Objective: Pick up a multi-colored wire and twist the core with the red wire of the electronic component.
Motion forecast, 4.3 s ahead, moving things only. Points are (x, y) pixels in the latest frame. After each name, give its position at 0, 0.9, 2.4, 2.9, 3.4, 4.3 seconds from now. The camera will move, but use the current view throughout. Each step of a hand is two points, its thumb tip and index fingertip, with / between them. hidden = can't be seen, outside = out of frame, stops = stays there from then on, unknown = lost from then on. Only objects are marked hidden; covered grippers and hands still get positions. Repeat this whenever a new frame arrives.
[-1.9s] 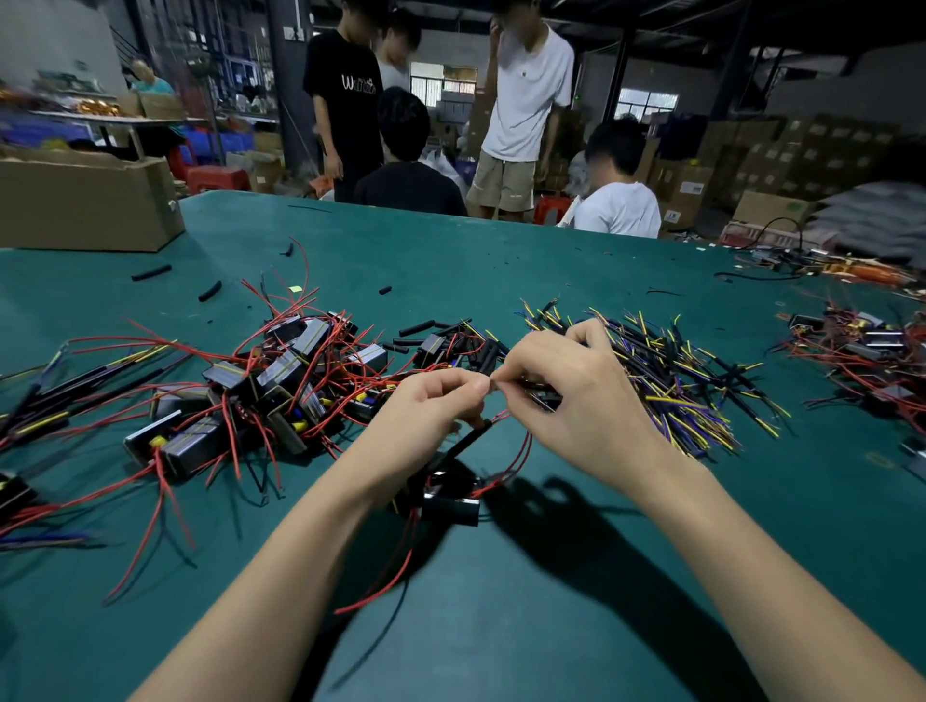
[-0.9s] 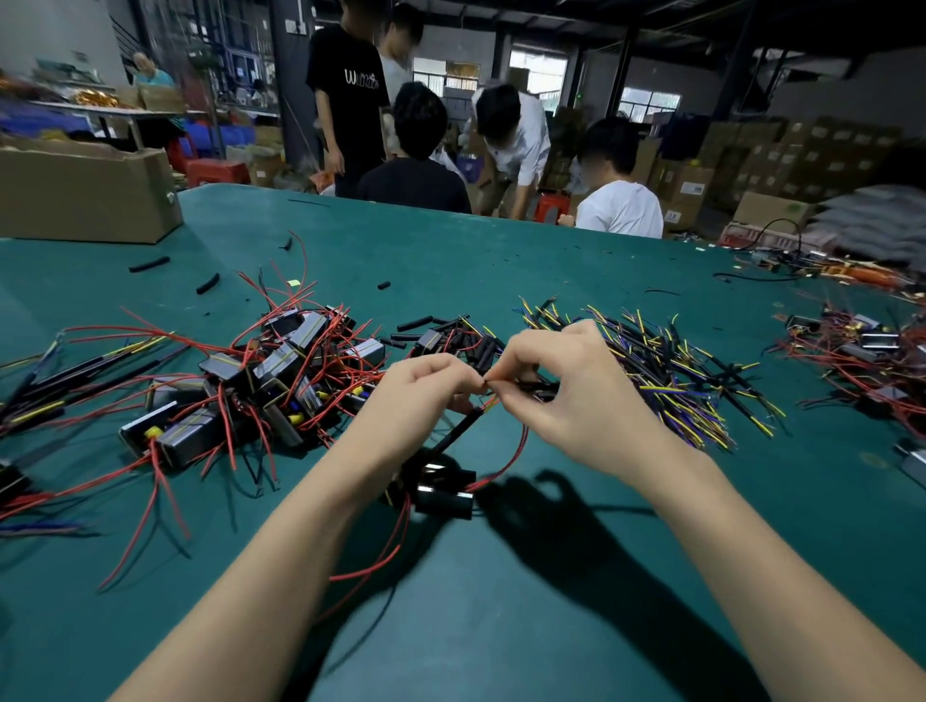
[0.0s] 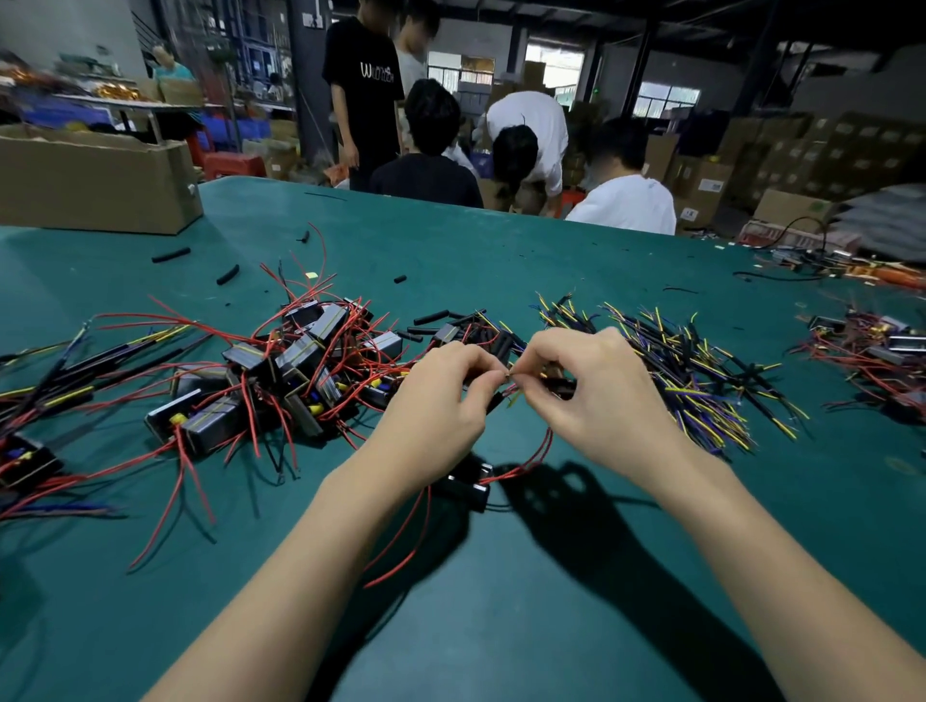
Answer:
black electronic component with red wires: (463, 483) (454, 482) (452, 473) (448, 478) stops
black-sleeved multi-colored wire: (558, 386) (579, 417) (576, 454) (582, 460) (575, 456) (584, 462)
left hand: (500, 365)/(509, 373) (505, 393)/(509, 396) (499, 358)/(503, 378) (501, 367)/(496, 382) (506, 373)/(496, 367) (510, 389)/(501, 379)
right hand: (520, 374)/(523, 382) (526, 357)/(519, 349) (517, 359)/(510, 384) (518, 375)/(509, 390) (517, 385)/(506, 392) (522, 383)/(519, 397)

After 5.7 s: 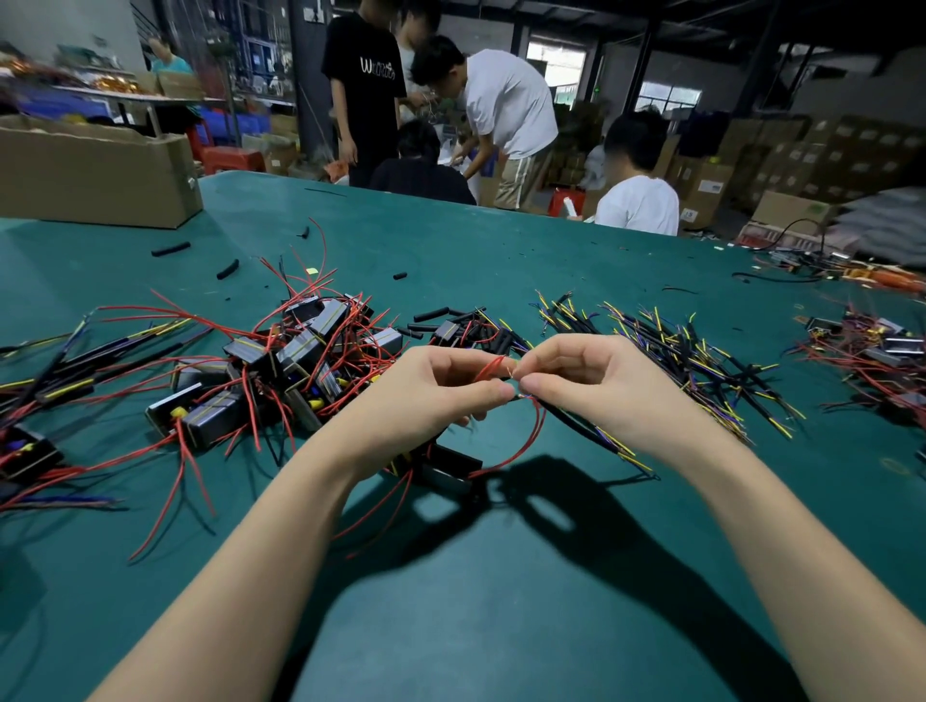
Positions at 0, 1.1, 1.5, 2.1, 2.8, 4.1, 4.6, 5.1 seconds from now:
black electronic component with red wires: (446, 470) (448, 471) (450, 473) (441, 478) (447, 468) (426, 477) (423, 476) (419, 481)
black-sleeved multi-colored wire: (582, 427) (561, 385) (559, 380) (548, 394) (557, 387) (562, 395) (543, 402) (542, 408)
left hand: (516, 391)/(529, 376) (510, 361)/(515, 366) (508, 354)/(514, 372) (507, 365)/(491, 382) (507, 368)/(508, 367) (509, 379)/(502, 395) (501, 368)/(494, 390) (493, 372)/(499, 385)
right hand: (519, 384)/(513, 385) (518, 364)/(518, 363) (514, 368)/(506, 365) (519, 357)/(525, 368) (514, 373)/(521, 379) (513, 385)/(516, 391) (506, 379)/(510, 385) (511, 375)/(512, 382)

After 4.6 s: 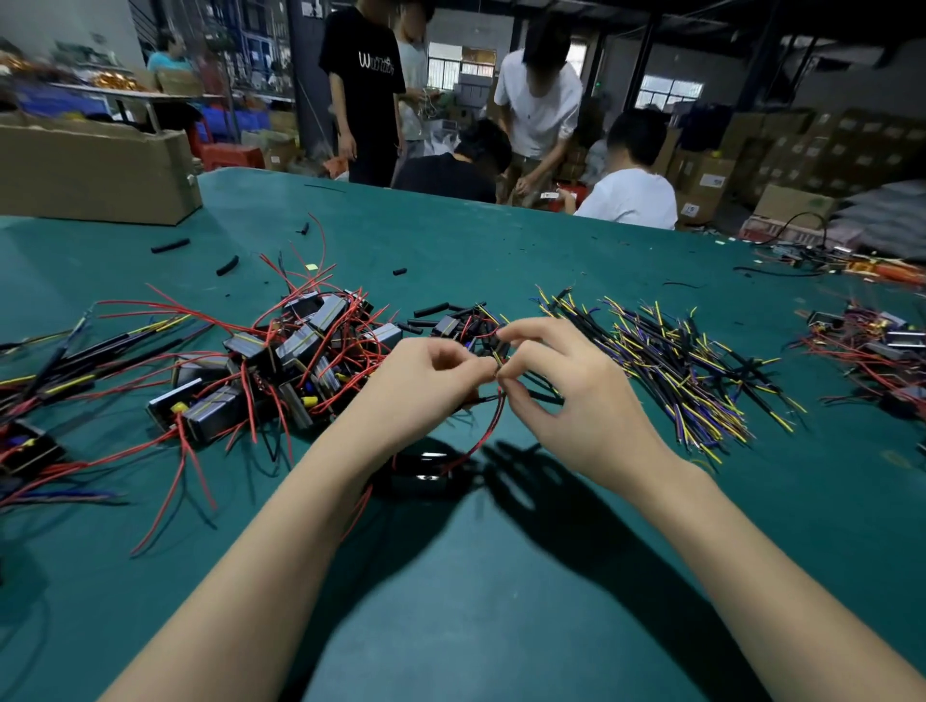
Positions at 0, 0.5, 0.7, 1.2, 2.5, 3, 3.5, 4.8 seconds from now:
left hand: (501, 362)/(495, 385) (494, 366)/(499, 379) (476, 350)/(475, 365) (460, 390)/(457, 415) (498, 390)/(503, 388) (491, 387)/(494, 386) (498, 389)/(502, 384) (520, 388)/(518, 387)
right hand: (506, 374)/(510, 379) (512, 369)/(513, 377) (510, 382)/(509, 386) (511, 381)/(509, 388) (510, 394)/(507, 392) (513, 386)/(507, 388) (518, 382)/(509, 386) (526, 392)/(535, 400)

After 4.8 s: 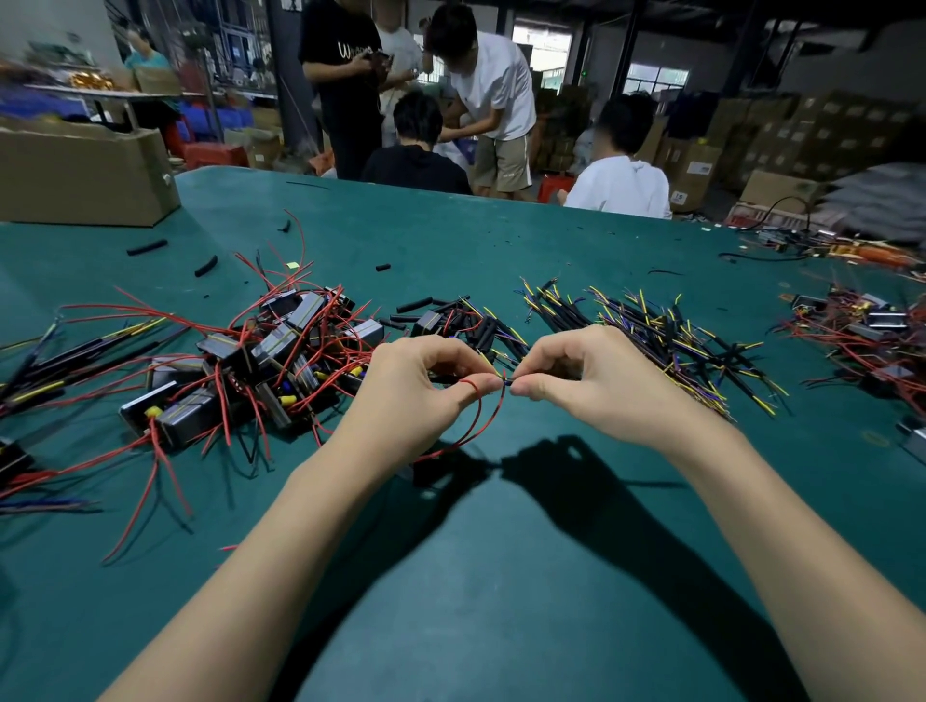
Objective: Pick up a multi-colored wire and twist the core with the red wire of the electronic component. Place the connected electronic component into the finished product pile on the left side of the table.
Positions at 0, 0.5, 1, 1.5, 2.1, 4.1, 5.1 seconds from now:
black electronic component with red wires: (420, 466) (404, 456) (419, 466) (414, 456) (430, 461) outside outside
black-sleeved multi-colored wire: (538, 382) (518, 374) (526, 378) (552, 367) (553, 357) (96, 388) (125, 353)
left hand: (499, 381)/(497, 380) (445, 388)/(444, 380) (481, 382)/(485, 377) (480, 378)/(472, 336) (474, 365)/(481, 360) unknown
right hand: (506, 385)/(515, 392) (512, 379)/(524, 391) (505, 381)/(520, 393) (516, 371)/(518, 373) (512, 363)/(505, 315) (91, 408)/(40, 389) (327, 329)/(331, 330)

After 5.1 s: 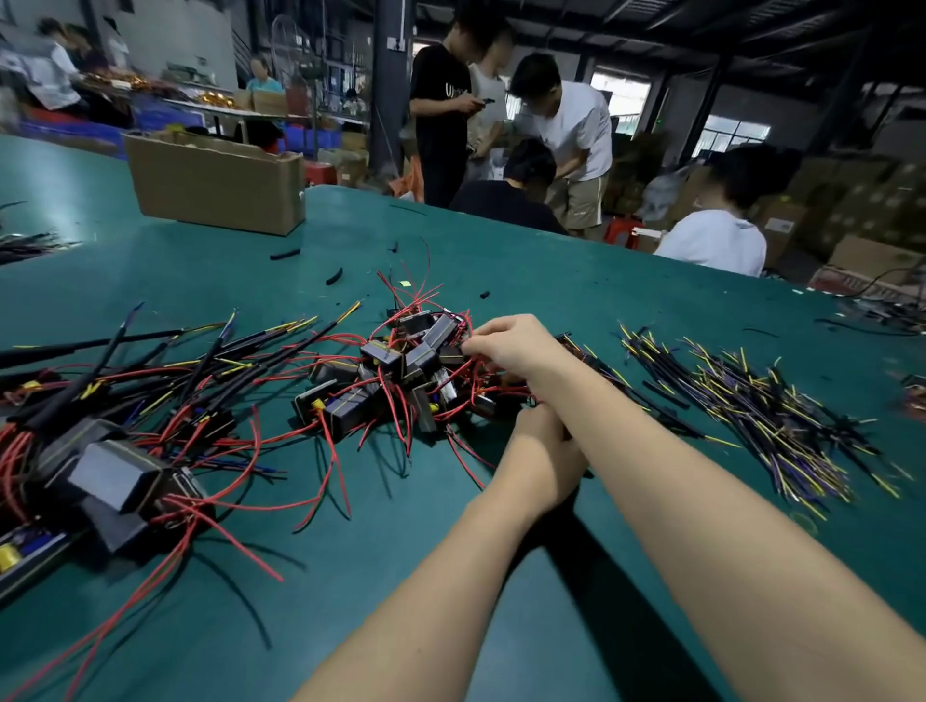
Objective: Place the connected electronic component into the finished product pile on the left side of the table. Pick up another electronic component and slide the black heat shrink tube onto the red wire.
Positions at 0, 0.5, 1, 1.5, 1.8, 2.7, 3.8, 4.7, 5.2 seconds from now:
gray and black electronic component with red wires: (438, 333) (528, 326) (650, 280) (640, 429) (638, 464) (632, 463) (631, 471) (621, 475) (624, 475)
short black heat shrink tube: hidden hidden hidden hidden hidden hidden hidden (603, 396) (634, 362)
right hand: (459, 346)/(463, 348) (566, 280)/(561, 283) (706, 212)/(708, 209) (676, 370)/(643, 356) (685, 399)/(682, 394) (653, 413)/(648, 391) (665, 430)/(663, 424) (605, 396)/(602, 394) (633, 366)/(631, 376)

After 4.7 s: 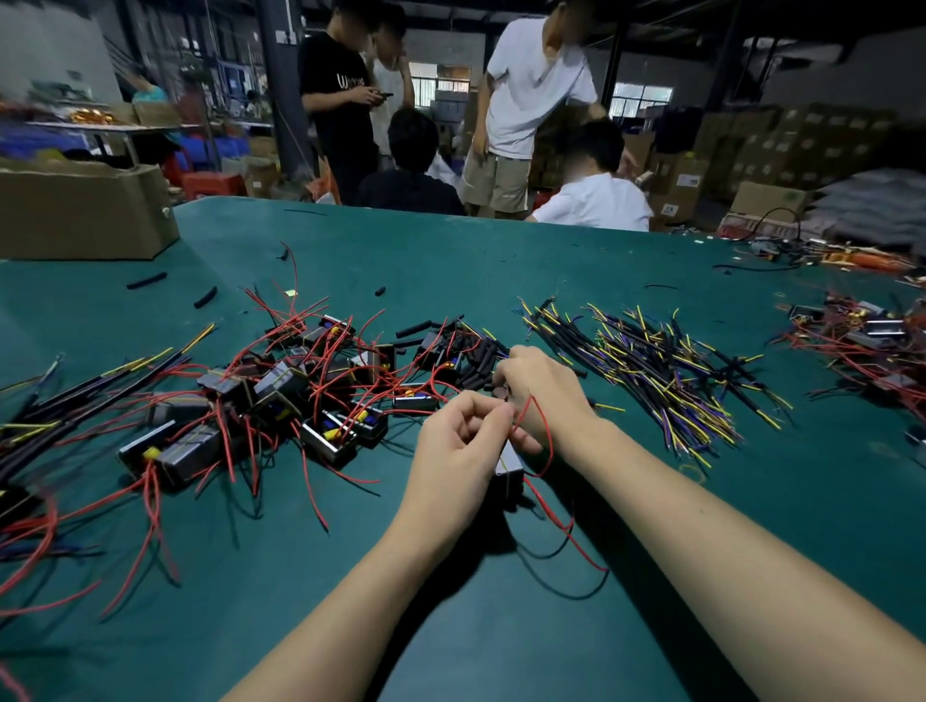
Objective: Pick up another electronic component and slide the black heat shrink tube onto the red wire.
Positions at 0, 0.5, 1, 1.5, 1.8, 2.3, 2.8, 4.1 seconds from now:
gray and black electronic component with red wires: (505, 470) (506, 471) (500, 474) (500, 472) (499, 473) (499, 471) (503, 471) (504, 431)
short black heat shrink tube: (499, 384) (518, 345) (539, 379) (534, 385) (532, 385) (535, 380) (526, 384) (551, 379)
left hand: (509, 403)/(516, 423) (521, 410)/(534, 416) (522, 412)/(526, 405) (522, 414)/(515, 407) (520, 413)/(513, 408) (520, 413)/(513, 409) (519, 407)/(512, 402) (525, 424)/(521, 391)
right hand: (499, 383)/(499, 381) (518, 349)/(517, 360) (550, 374)/(542, 359) (543, 378)/(537, 365) (538, 380)/(532, 367) (541, 373)/(541, 362) (524, 392)/(519, 382) (540, 393)/(539, 386)

